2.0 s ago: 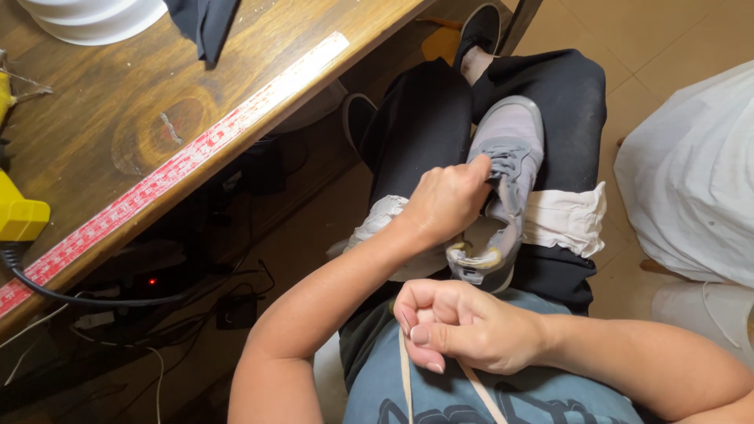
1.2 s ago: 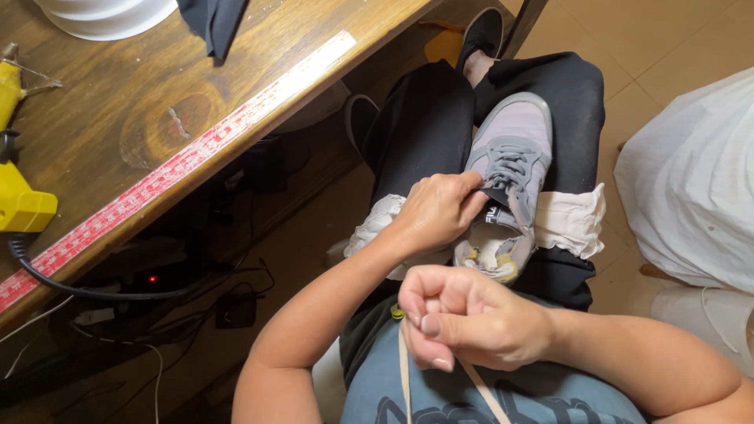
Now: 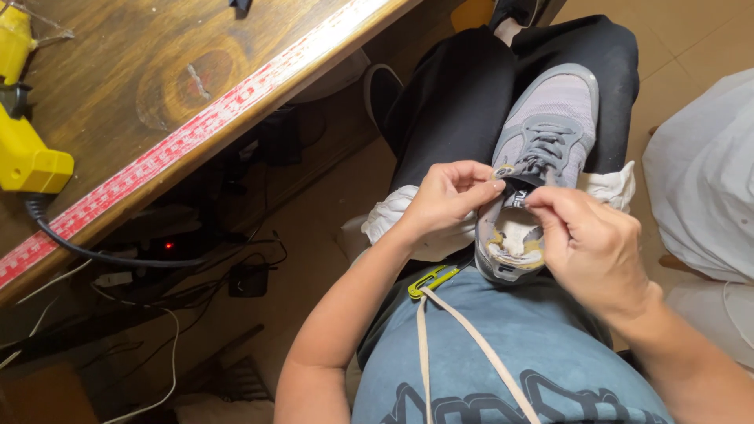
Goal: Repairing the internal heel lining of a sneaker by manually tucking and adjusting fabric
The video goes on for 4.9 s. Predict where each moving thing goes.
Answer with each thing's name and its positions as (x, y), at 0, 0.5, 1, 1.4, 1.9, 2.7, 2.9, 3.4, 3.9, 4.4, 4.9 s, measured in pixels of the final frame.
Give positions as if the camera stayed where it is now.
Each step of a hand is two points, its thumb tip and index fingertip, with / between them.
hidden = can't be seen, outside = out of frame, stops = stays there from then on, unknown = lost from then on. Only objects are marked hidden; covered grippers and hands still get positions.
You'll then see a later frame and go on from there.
sewing needle with black thread: (522, 206) (517, 216) (527, 183) (521, 196) (522, 202) (524, 197) (526, 201) (521, 199) (516, 200) stops
left hand: (501, 186)/(498, 187) (519, 175)/(494, 188) (518, 173)/(507, 197) (509, 178)/(507, 200) (507, 173)/(503, 199) (510, 178)/(517, 195) (509, 179)/(506, 198) (503, 180)/(506, 196) (507, 178)/(512, 195) (506, 184)/(510, 196) (505, 185)/(512, 192)
right hand: (544, 204)/(534, 200) (537, 217)/(538, 216) (542, 183)/(544, 188) (538, 193)/(538, 199) (539, 206)/(539, 206) (537, 207)/(537, 206) (538, 207)/(539, 210) (532, 207)/(533, 206) (527, 203)/(528, 204) (526, 207)/(527, 207) (523, 198)/(540, 195)

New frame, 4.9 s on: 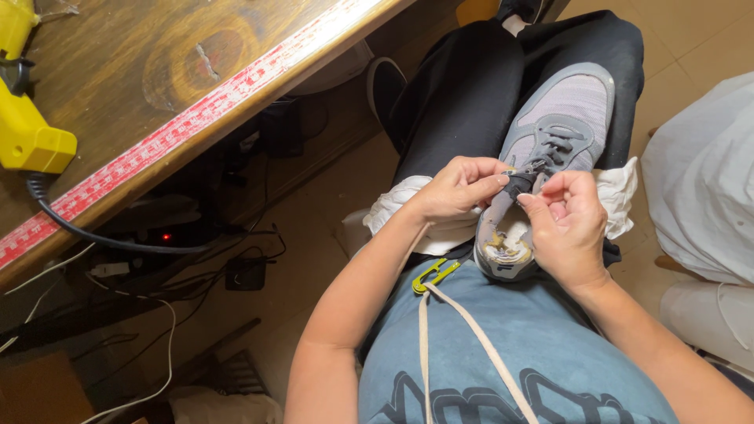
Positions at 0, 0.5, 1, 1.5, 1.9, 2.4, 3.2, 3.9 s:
left hand: (509, 180)/(516, 187) (509, 179)/(517, 184) (509, 180)/(519, 187) (504, 182)/(513, 186) (510, 188)/(514, 188) (513, 185)/(509, 194) (519, 188)/(524, 187) (524, 194)/(518, 188)
right hand: (527, 193)/(544, 191) (520, 202)/(525, 197) (520, 202)/(520, 179) (509, 197)/(506, 172) (515, 199)/(510, 179) (513, 169)/(520, 171) (517, 177)/(529, 185) (515, 175)/(528, 177)

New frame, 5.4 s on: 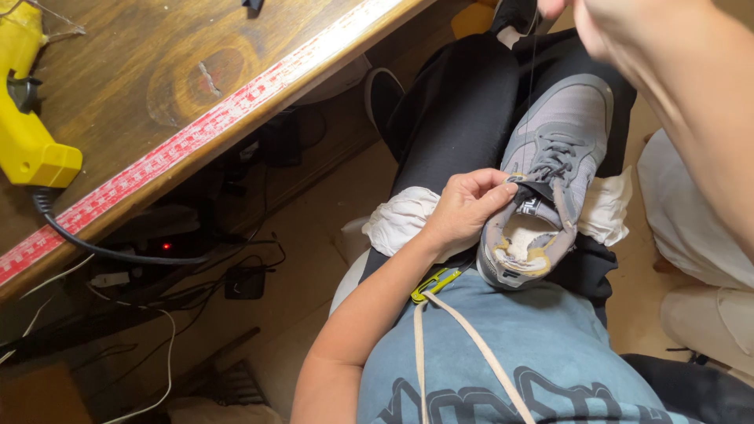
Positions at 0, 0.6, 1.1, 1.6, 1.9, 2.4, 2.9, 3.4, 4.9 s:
sewing needle with black thread: (538, 14) (536, 208) (536, 197) hidden hidden hidden (574, 233) (519, 203) hidden
left hand: (519, 187)/(522, 186) (521, 183)/(520, 182) (525, 197)/(524, 188) (519, 197)/(525, 183) (513, 190)/(527, 191) (507, 190)/(525, 180) (503, 199)/(527, 179) (509, 198)/(508, 169) (510, 194)/(493, 182)
right hand: (549, 11)/(552, 5) (547, 215)/(548, 212) (570, 215)/(553, 197) (537, 164)/(546, 169) (533, 171)/(538, 173) (547, 163)/(541, 164) (597, 219)/(590, 219) (526, 208)/(538, 208) (525, 209)/(548, 212)

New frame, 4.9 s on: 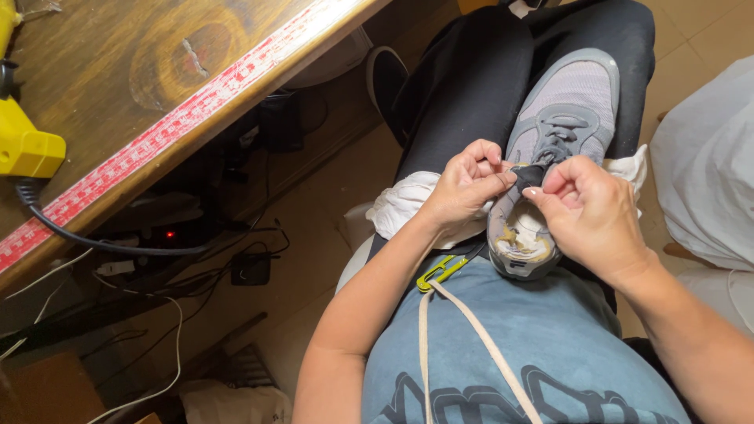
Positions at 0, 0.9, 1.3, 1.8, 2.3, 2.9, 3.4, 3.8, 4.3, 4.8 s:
left hand: (514, 178)/(497, 166) (515, 176)/(492, 166) (517, 175)/(495, 167) (518, 175)/(496, 169) (517, 175)/(493, 166) (512, 176)/(493, 165) (526, 189)/(512, 170) (527, 186)/(518, 171) (509, 170)/(506, 163) (507, 210)/(491, 216)
right hand: (530, 193)/(554, 197) (530, 190)/(553, 199) (523, 191)/(553, 198) (526, 203)/(555, 208) (520, 191)/(553, 192) (514, 183)/(519, 158) (526, 174)/(523, 162) (523, 168)/(526, 167) (515, 162)/(517, 155) (529, 154)/(518, 148)

